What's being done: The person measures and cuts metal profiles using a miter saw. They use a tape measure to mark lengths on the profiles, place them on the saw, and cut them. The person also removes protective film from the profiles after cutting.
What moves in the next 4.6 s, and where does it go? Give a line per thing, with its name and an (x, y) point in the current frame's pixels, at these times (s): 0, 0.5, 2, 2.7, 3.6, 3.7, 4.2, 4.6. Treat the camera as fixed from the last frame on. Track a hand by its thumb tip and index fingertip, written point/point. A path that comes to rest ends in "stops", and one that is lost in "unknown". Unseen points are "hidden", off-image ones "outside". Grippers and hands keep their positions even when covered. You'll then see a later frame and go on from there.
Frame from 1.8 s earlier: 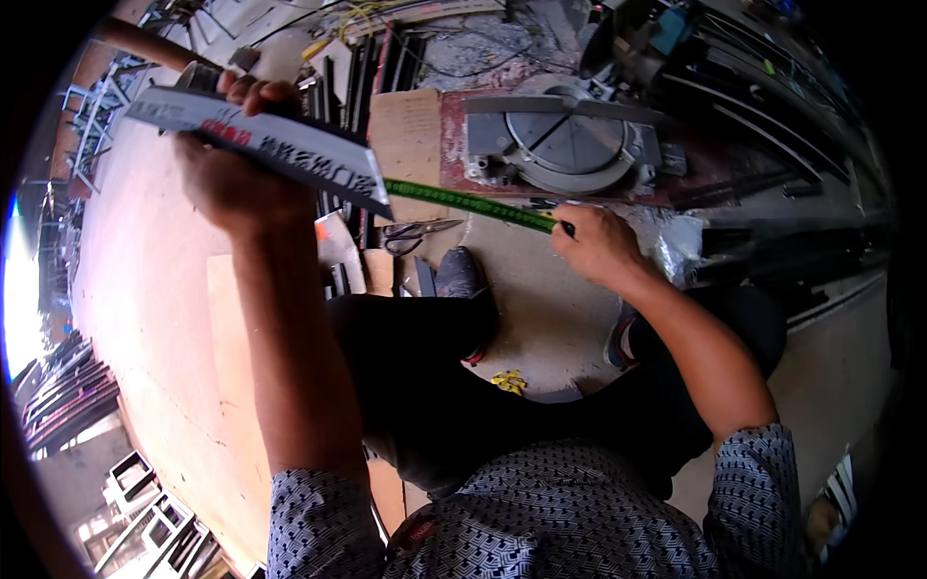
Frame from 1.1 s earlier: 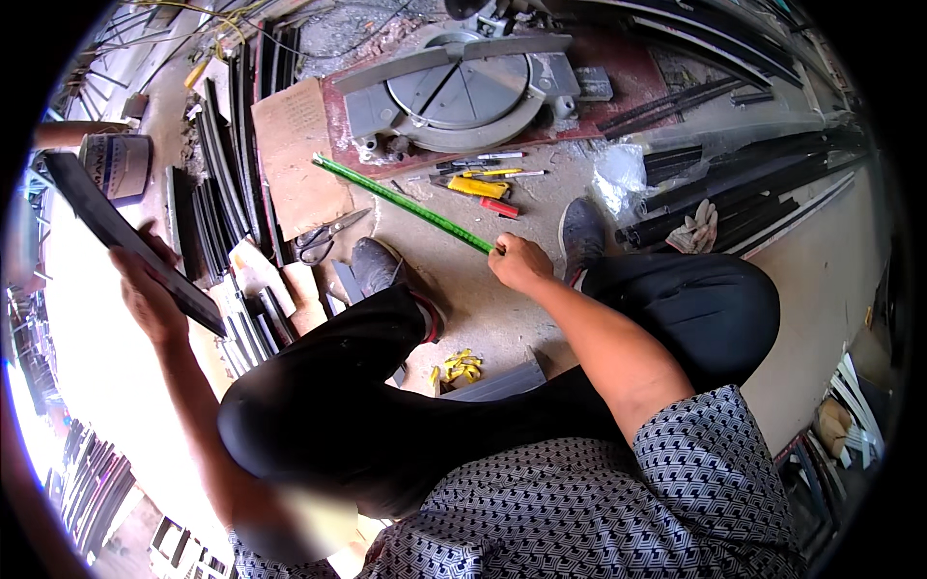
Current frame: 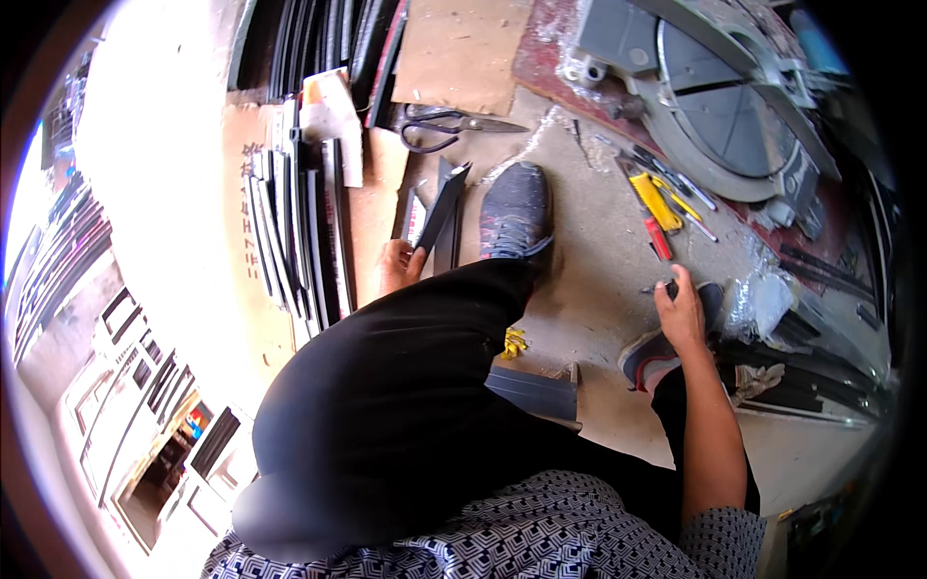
short dark mitered metal profile: (433, 229) (417, 239) (428, 237) stops
long metal profile with white printed film: (316, 243) (316, 243) (307, 245) (325, 227) (393, 192) (399, 184) (444, 158) (494, 142)
left hand: (419, 249)/(409, 251) (421, 257)/(413, 258) (336, 240)/(318, 242) (347, 220)/(339, 218) (404, 183)/(409, 184) (412, 176)/(417, 179) (453, 160)/(456, 161) (484, 156)/(480, 154)
right hand: (662, 284)/(676, 266) (667, 275)/(685, 257) (690, 318)/(702, 324) (691, 318)/(701, 325) (686, 319)/(700, 324) (686, 320)/(700, 326) (685, 320)/(699, 326) (719, 304)/(722, 312)

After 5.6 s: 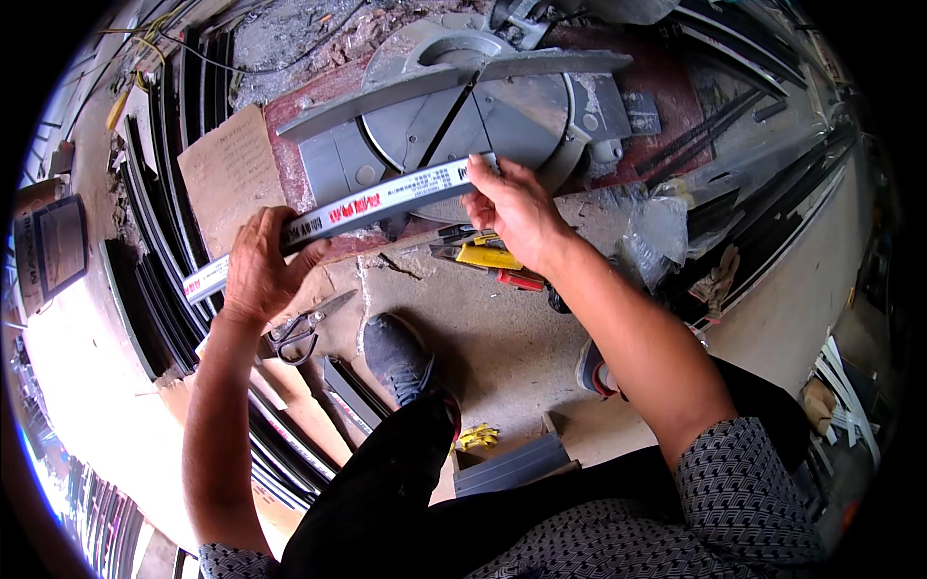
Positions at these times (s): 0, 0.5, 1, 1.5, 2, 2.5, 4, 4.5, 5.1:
long metal profile with white printed film: (330, 217) (326, 146) stops
left hand: (329, 249)/(294, 220) (326, 169)/(296, 152) (321, 162)/(293, 145) stops
right hand: (472, 158)/(465, 180) (559, 175)/(557, 169) (621, 272)/(625, 269) stops

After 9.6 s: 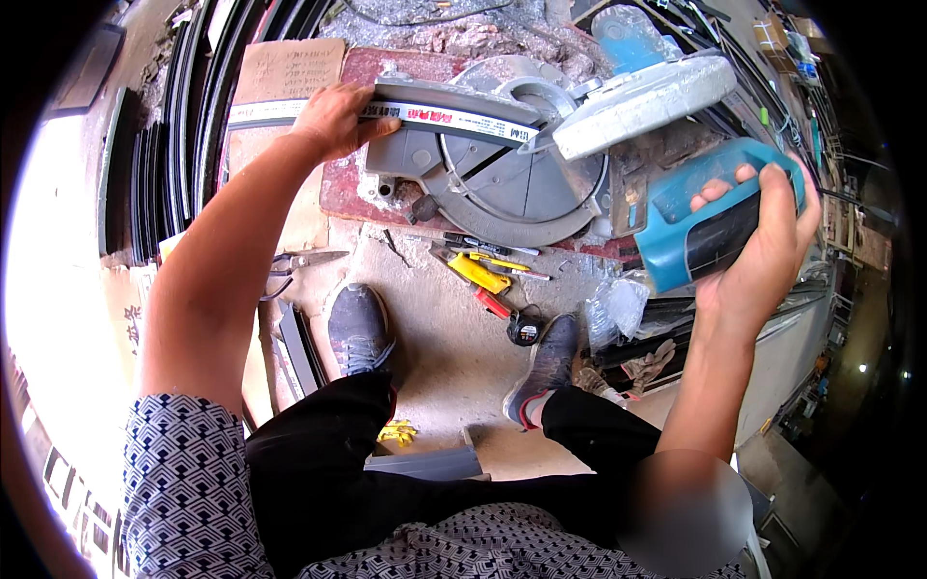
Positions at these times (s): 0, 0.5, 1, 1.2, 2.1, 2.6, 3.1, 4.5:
miter saw head with teal handle: (666, 148) (640, 155) (626, 158) (624, 158) (614, 163) (609, 164) (602, 165) (594, 167)
right hand: (768, 167)/(783, 155) (718, 191)/(755, 177) (690, 198)/(732, 184) (683, 202)/(727, 187) (667, 208)/(721, 192) (659, 210)/(718, 195) (644, 213)/(706, 198) (620, 225)/(690, 205)

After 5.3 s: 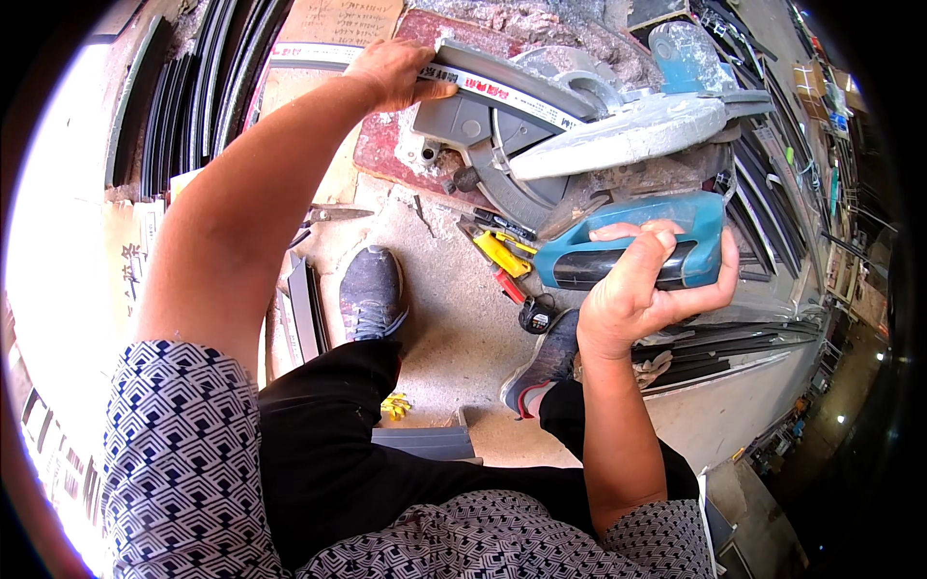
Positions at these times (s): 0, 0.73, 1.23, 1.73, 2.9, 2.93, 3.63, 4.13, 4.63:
long metal profile with white printed film: (430, 72) (429, 71) (429, 72) (432, 71) (402, 118) (399, 122) (351, 149) stops
miter saw head with teal handle: (626, 171) (618, 172) (610, 171) (630, 171) (750, 139) (754, 139) (749, 131) stops
left hand: (455, 93)/(425, 61) (455, 91)/(427, 61) (455, 91)/(427, 60) (457, 90)/(428, 60) (403, 141)/(363, 126) (394, 145)/(359, 127) (345, 170)/(325, 142) (350, 171)/(328, 142) (354, 174)/(331, 145)
right hand: (657, 229)/(722, 230) (641, 229)/(710, 230) (616, 231)/(692, 230) (669, 226)/(731, 229) (846, 165)/(822, 155) stops

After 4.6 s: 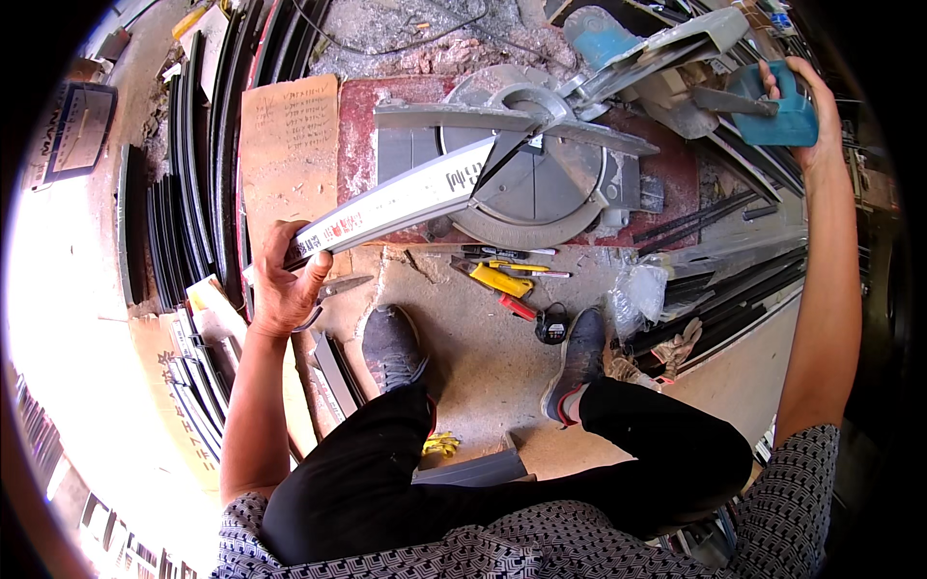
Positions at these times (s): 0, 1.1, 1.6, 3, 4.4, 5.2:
long metal profile with white printed film: (333, 230) (344, 234) (348, 235) (305, 196) (378, 233) (403, 222)
left hand: (337, 252)/(312, 232) (337, 252)/(301, 229) (340, 253)/(303, 230) (321, 223)/(298, 220) (377, 263)/(359, 248) (403, 245)/(389, 227)
right hand: (784, 56)/(766, 57) (784, 56)/(768, 57) (785, 56)/(769, 58) (785, 58)/(759, 57) (807, 92)/(785, 80) (583, 203)/(584, 195)

